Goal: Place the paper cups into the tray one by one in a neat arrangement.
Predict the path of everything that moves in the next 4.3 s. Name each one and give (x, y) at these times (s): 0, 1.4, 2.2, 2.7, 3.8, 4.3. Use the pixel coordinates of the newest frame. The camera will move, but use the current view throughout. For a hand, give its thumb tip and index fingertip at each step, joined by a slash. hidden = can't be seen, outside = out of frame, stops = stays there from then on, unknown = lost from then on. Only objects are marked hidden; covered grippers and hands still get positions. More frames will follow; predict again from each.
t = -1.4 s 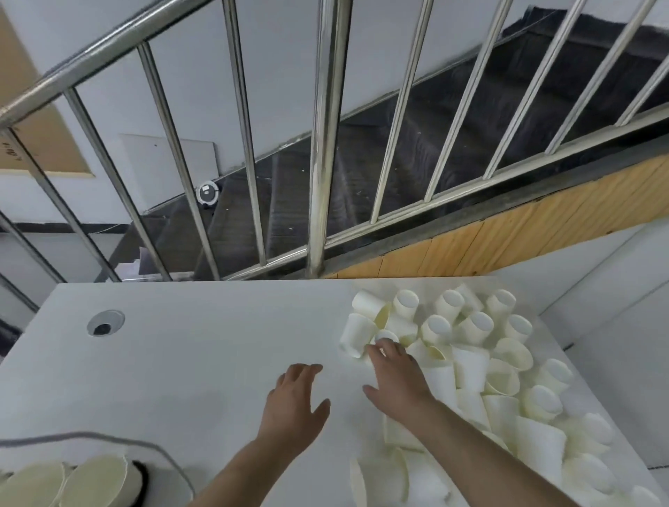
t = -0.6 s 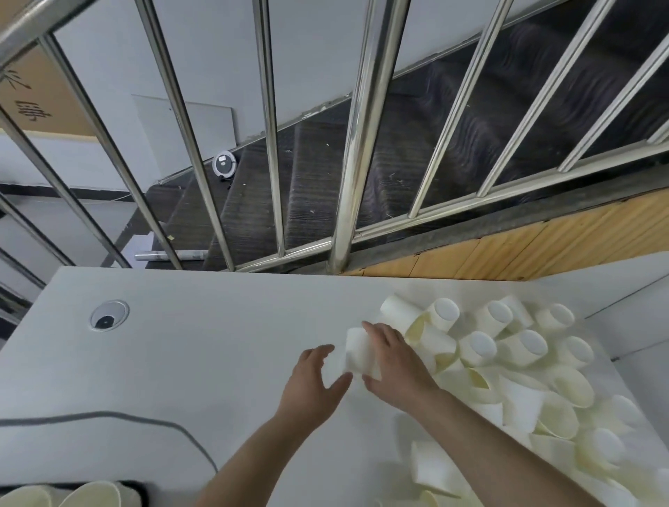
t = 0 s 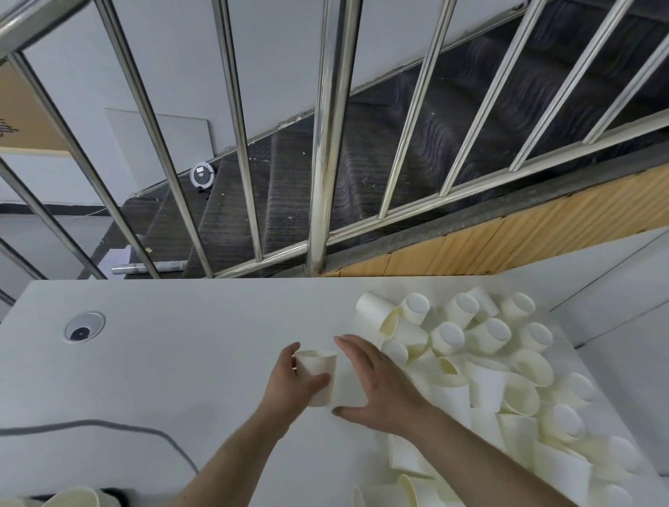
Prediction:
white paper cup: (317, 376) hidden (313, 385) (311, 386) outside outside
white paper cup: (394, 352) (336, 362) (357, 378) (349, 384) outside outside
left hand: (328, 374)/(300, 341) (351, 381)/(338, 329) (318, 401)/(316, 352) (314, 397)/(312, 350) outside outside
right hand: (334, 402)/(335, 335) (352, 341)/(352, 337) (376, 380)/(366, 361) (353, 400)/(340, 359) outside outside

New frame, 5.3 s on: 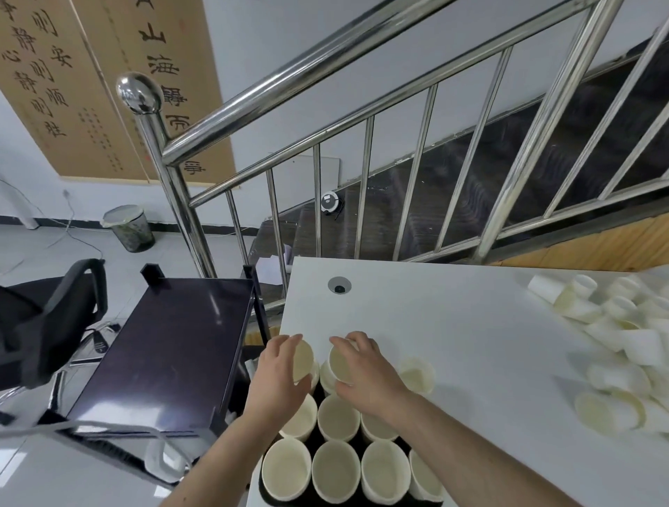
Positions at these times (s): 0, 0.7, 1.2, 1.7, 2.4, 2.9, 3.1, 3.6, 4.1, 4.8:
white paper cup: (547, 290) (547, 290) (547, 290) (547, 290) (547, 290) (547, 290) (547, 290) (543, 287) (530, 291) (526, 312)
left hand: (308, 372)/(299, 331) (314, 377)/(305, 342) (330, 368)/(320, 331) (470, 389)/(461, 347) (632, 407)/(617, 362) (586, 329)/(569, 300) (574, 315)/(560, 288) (545, 302)/(531, 277) (540, 302)/(526, 277) (537, 318)/(524, 289)
right hand: (342, 376)/(332, 333) (331, 382)/(334, 352) (350, 373)/(347, 336) (504, 403)/(493, 357) outside/(661, 380) (614, 345)/(606, 315) (596, 323)/(592, 298) (556, 300)/(556, 274) (543, 297)/(534, 272) (577, 303)/(558, 286)

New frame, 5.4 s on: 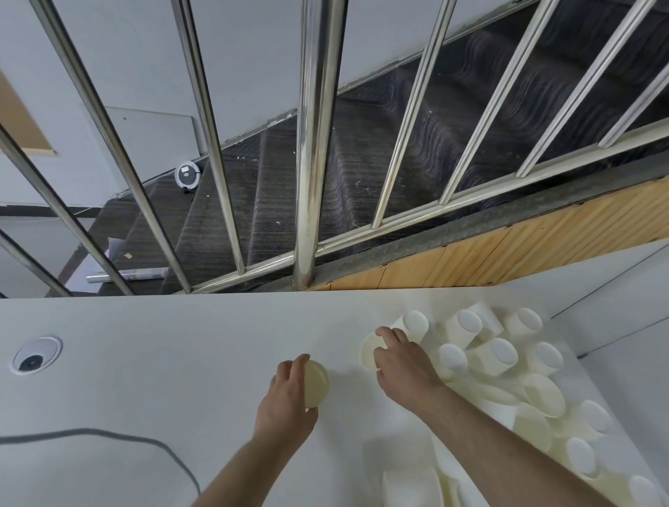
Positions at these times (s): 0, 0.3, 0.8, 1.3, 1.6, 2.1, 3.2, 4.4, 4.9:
white paper cup: (315, 384) (314, 384) (317, 390) (298, 435) outside outside hidden hidden hidden
white paper cup: (373, 352) (356, 358) (347, 377) (351, 418) outside outside outside outside outside
left hand: (313, 400)/(305, 351) (312, 402)/(305, 351) (319, 402)/(314, 354) (308, 451)/(297, 385) outside/(247, 503) outside unknown
right hand: (386, 363)/(381, 363) (355, 375)/(364, 373) (354, 391)/(336, 350) (354, 446)/(336, 383) outside/(300, 492) outside outside outside outside

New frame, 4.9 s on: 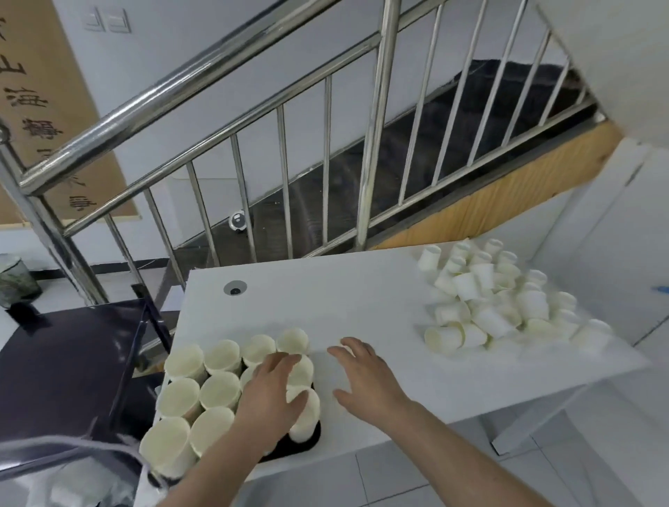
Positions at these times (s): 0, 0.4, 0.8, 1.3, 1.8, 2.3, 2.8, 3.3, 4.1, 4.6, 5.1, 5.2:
white paper cup: (430, 257) (430, 257) (430, 257) (430, 257) (427, 257) (424, 260) (420, 250) (415, 284) hidden hidden (414, 286) (413, 287)
white paper cup: (454, 267) (454, 267) (454, 267) (454, 267) hidden hidden hidden (453, 266) (431, 242) (426, 249) (422, 271) (420, 276)
left hand: (307, 392)/(300, 356) (430, 364)/(420, 332) (453, 320)/(444, 296) (438, 269)/(428, 254) (428, 265)/(419, 251) (425, 262)/(416, 248) (433, 237)/(417, 223) (421, 279)/(415, 260) (442, 243)/(415, 227) (437, 251)/(425, 229) (425, 284)/(410, 262) (419, 283)/(409, 264)
right hand: (334, 384)/(327, 342) (458, 369)/(451, 329) (483, 331)/(475, 302) (455, 274)/(449, 258) (434, 254)/(429, 244) (426, 253)/(426, 242) (430, 237)/(421, 244) (457, 264)/(450, 253) (443, 227)/(434, 227) (431, 231)/(428, 231) (436, 260)/(424, 259) (433, 264)/(421, 263)

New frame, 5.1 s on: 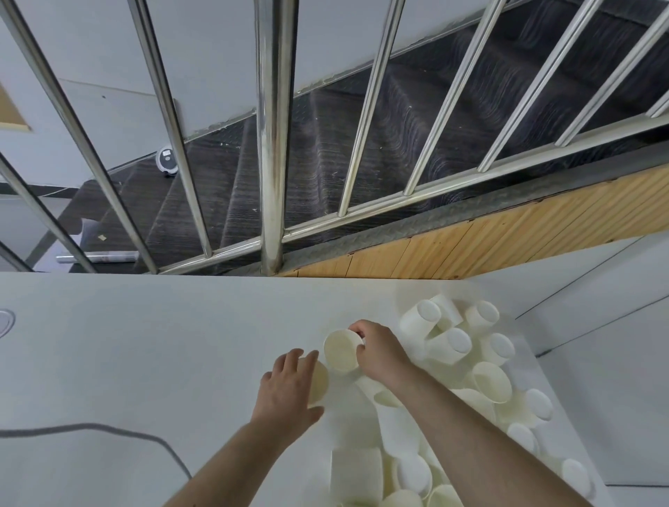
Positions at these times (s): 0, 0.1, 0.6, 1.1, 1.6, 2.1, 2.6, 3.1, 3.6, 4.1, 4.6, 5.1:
white paper cup: (317, 383) (314, 382) (289, 372) (281, 403) outside outside outside outside outside outside outside outside
white paper cup: (343, 350) (337, 357) (325, 363) (335, 386) outside outside outside outside outside outside outside outside
left hand: (326, 400)/(315, 343) (315, 394)/(313, 347) (291, 385)/(286, 338) (286, 420)/(279, 356) outside outside outside outside outside outside outside outside
right hand: (365, 347)/(349, 335) (360, 351)/(343, 338) (330, 383)/(315, 339) (336, 412)/(319, 350) outside outside outside outside outside outside outside outside

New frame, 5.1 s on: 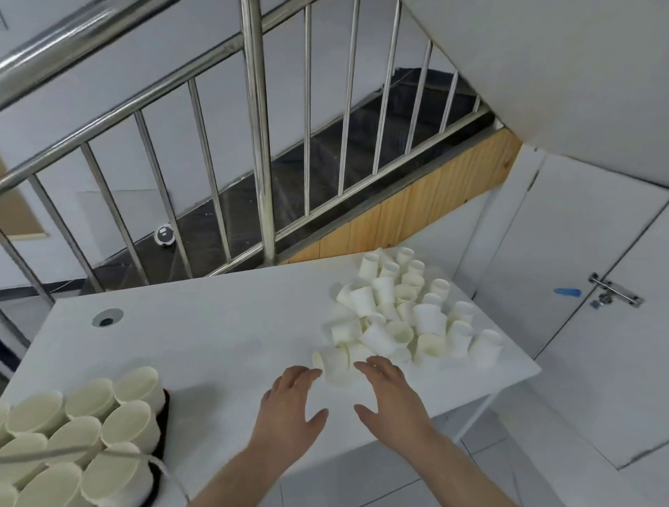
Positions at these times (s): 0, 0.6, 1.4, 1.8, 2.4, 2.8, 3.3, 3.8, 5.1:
white paper cup: (363, 301) (363, 301) (359, 296) (349, 290) (336, 301) (316, 306) (300, 311) (309, 303) (152, 408)
white paper cup: (346, 296) (346, 296) (346, 296) (359, 296) (378, 296) (339, 312) (331, 319) (337, 301) (210, 385)
left hand: (325, 403)/(321, 364) (344, 325)/(339, 301) (343, 298)/(338, 281) (359, 295)/(341, 267) (339, 304)/(328, 279) (319, 309)/(306, 285) (303, 313)/(290, 289) (311, 309)/(302, 281) (162, 426)/(141, 374)
right hand: (354, 396)/(354, 353) (363, 317)/(368, 292) (356, 290)/(361, 286) (352, 291)/(355, 291) (368, 288)/(368, 273) (336, 304)/(334, 285) (328, 313)/(322, 296) (330, 298)/(329, 270) (187, 405)/(185, 351)

